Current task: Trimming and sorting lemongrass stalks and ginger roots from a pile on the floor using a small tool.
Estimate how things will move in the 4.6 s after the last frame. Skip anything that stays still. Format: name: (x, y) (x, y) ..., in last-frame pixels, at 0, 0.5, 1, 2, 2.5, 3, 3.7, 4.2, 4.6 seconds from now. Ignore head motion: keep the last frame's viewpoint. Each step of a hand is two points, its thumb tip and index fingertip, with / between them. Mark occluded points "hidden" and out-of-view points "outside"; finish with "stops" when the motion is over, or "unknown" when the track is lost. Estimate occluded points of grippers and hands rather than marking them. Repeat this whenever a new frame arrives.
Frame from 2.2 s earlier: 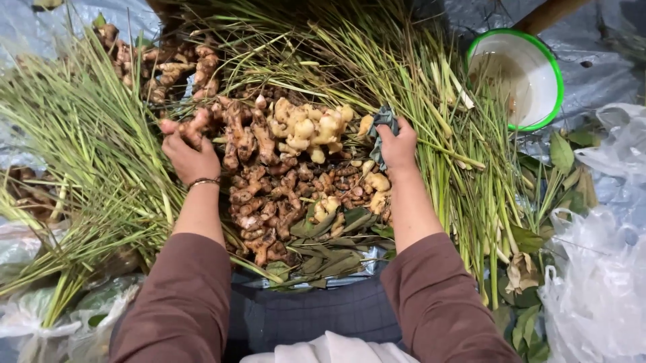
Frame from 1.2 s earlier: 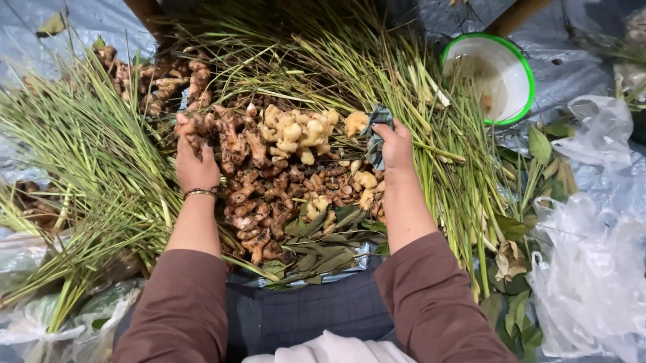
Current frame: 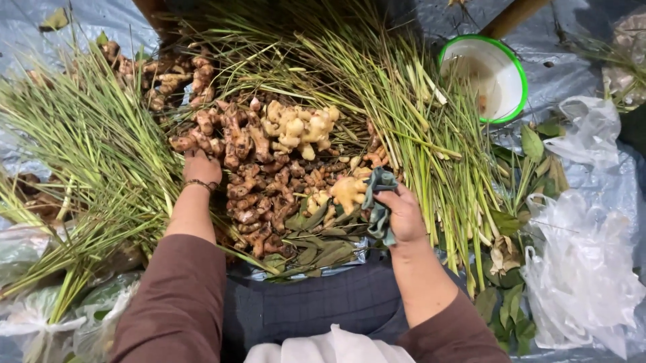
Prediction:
blue-grey cloth: (378, 202) (375, 196) (371, 187) (335, 207) (294, 239) (309, 212) (293, 213) (300, 204) (293, 236)
reddish-brown galangal root: (196, 143) (196, 145) (177, 128) (204, 130) stops
pale yellow ginger piece: (348, 191) (346, 188) (342, 180) (314, 227) (313, 234) (312, 239) (296, 224) (300, 223) (280, 234)
left hand: (215, 157)/(205, 156) (216, 159)/(196, 149) (191, 137)/(172, 135) (309, 236)/(304, 219) (288, 235)/(286, 223) (318, 249)/(312, 234) (299, 229)/(299, 215) (292, 223)/(296, 203) (278, 219)/(283, 225)
right hand: (377, 189)/(378, 185) (373, 186)/(372, 183) (368, 180)/(368, 175) (335, 221)/(325, 202) (305, 247)/(293, 216) (317, 216)/(307, 215) (305, 219)/(295, 208) (304, 211)/(286, 209) (299, 230)/(285, 220)

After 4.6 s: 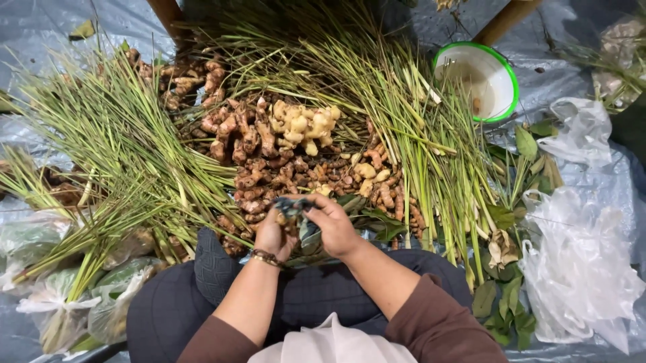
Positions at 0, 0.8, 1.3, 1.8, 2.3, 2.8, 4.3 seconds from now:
blue-grey cloth: (296, 214) (297, 206) (316, 203) (313, 206) (315, 205) (314, 210) hidden
pale yellow ginger piece: (284, 220) (299, 234) (297, 220) (294, 212) (295, 213) (294, 216) (306, 234)
left hand: (282, 206)/(286, 212) (300, 222)/(304, 214) (290, 214)/(297, 194) (296, 222)/(300, 202) (298, 221)/(301, 201) (301, 222)/(300, 205) (298, 215)/(291, 192)
right hand: (301, 209)/(288, 199) (300, 207)/(289, 209) (326, 184)/(318, 175) (437, 345)/(415, 356) outside outside/(332, 353) (307, 201)/(301, 198)

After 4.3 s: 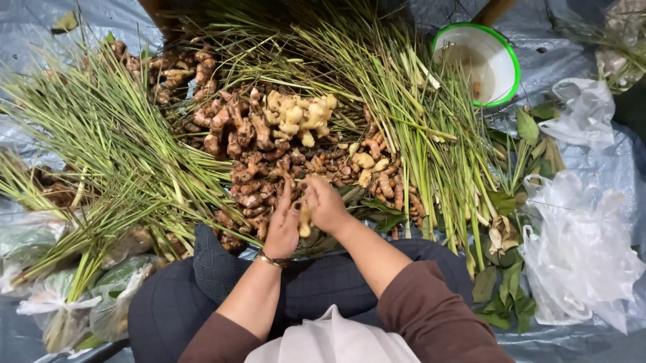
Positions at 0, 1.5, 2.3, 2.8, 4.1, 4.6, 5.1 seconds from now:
blue-grey cloth: hidden (340, 152) (341, 184) (298, 198) (324, 201) (336, 203) hidden
pale yellow ginger piece: (305, 221) (336, 111) (334, 128) stops
small pale ginger piece: hidden hidden (322, 165) hidden (323, 210) (327, 225) hidden
left hand: (296, 201)/(288, 178) (299, 201)/(305, 194) (291, 195)/(301, 190) (294, 202)/(303, 196) (319, 218)/(318, 211) (330, 239)/(329, 220) (293, 203)/(310, 208)
right hand: (305, 187)/(299, 184) (342, 126)/(347, 125) (322, 179)/(325, 170) (303, 225)/(294, 201) (336, 174)/(333, 197) (337, 181)/(336, 187) (303, 204)/(294, 201)

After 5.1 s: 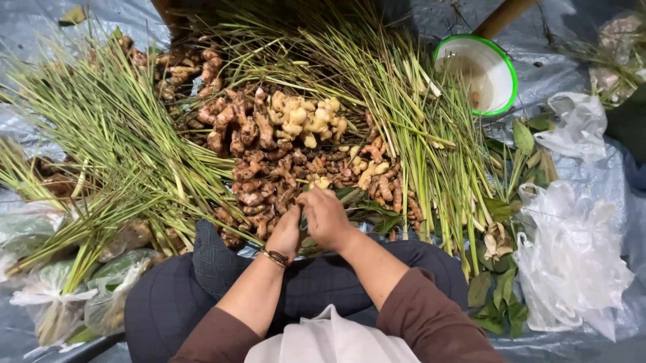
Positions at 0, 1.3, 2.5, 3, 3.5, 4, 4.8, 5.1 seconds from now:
blue-grey cloth: hidden (310, 200) (328, 186) (310, 213) (315, 208) (320, 201) (317, 200) (330, 178)
small pale ginger piece: hidden (300, 194) (300, 196) (303, 202) (304, 198) (306, 203) (300, 197) (321, 157)
left hand: (296, 202)/(313, 208) (294, 202)/(295, 202) (294, 196)/(290, 196) (296, 202)/(296, 199) (295, 205)/(289, 206) (301, 203)/(295, 202) (287, 195)/(289, 199) (294, 200)/(292, 194)
right hand: (307, 202)/(298, 199) (301, 203)/(303, 189) (317, 193)/(317, 175) (313, 203)/(321, 206) (304, 203)/(299, 188) (316, 195)/(308, 186) (303, 205)/(304, 193) (323, 162)/(328, 155)

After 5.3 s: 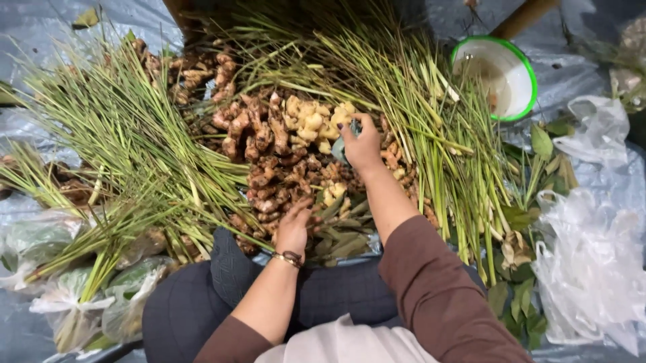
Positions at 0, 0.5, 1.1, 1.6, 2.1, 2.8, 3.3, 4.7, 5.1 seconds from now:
blue-grey cloth: (343, 146) (323, 124) (331, 167) (338, 203) (359, 211) (332, 221) (318, 199) (303, 215) (320, 203)
small pale ginger piece: (331, 129) (315, 128) (327, 147) stops
large knobby pale ginger root: (334, 193) (334, 193) (332, 203) (329, 209) (326, 226) (293, 209) (307, 213) (297, 204) (299, 224)
left hand: (308, 210)/(311, 202) (309, 210)/(315, 203) (302, 208)/(305, 204) (306, 209)/(307, 205) (312, 203)/(321, 190) (272, 196)/(278, 188) (297, 206)/(301, 194) (282, 193)/(298, 184) (276, 191)/(294, 186)
right hand: (340, 124)/(350, 117) (324, 125)/(324, 112) (342, 210)/(340, 209) (338, 212)/(339, 193) (352, 201)/(358, 178) (341, 219)/(328, 212) (318, 214)/(309, 198) (301, 245)/(293, 236) (328, 217)/(318, 206)

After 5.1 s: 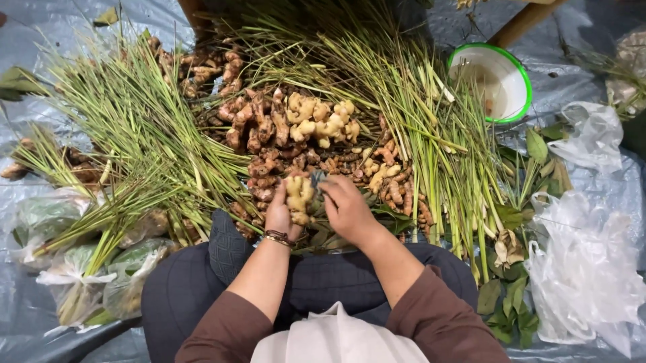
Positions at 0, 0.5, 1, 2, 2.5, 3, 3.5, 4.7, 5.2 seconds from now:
blue-grey cloth: (318, 180) (321, 176) (296, 189) (321, 194) (318, 192) (335, 178) (347, 171) (336, 112) (364, 136)
large knobby pale ginger root: (298, 199) (316, 209) (306, 203) (284, 190) (307, 200) (304, 182) (330, 196) (317, 114) (320, 115)
left hand: (278, 171)/(295, 168) (307, 191)/(316, 191) (301, 182)/(304, 194) (259, 172)/(279, 168) (295, 186)/(299, 181) (298, 188)/(299, 183) (327, 215)/(326, 200) (333, 261)/(433, 238) (430, 335)/(475, 264)
right hand: (325, 193)/(316, 184) (331, 174)/(324, 168) (304, 196)/(293, 184) (326, 199)/(321, 191) (299, 195)/(306, 202) (342, 169)/(338, 167) (339, 173)/(335, 177) (331, 119)/(341, 98) (355, 136)/(359, 117)

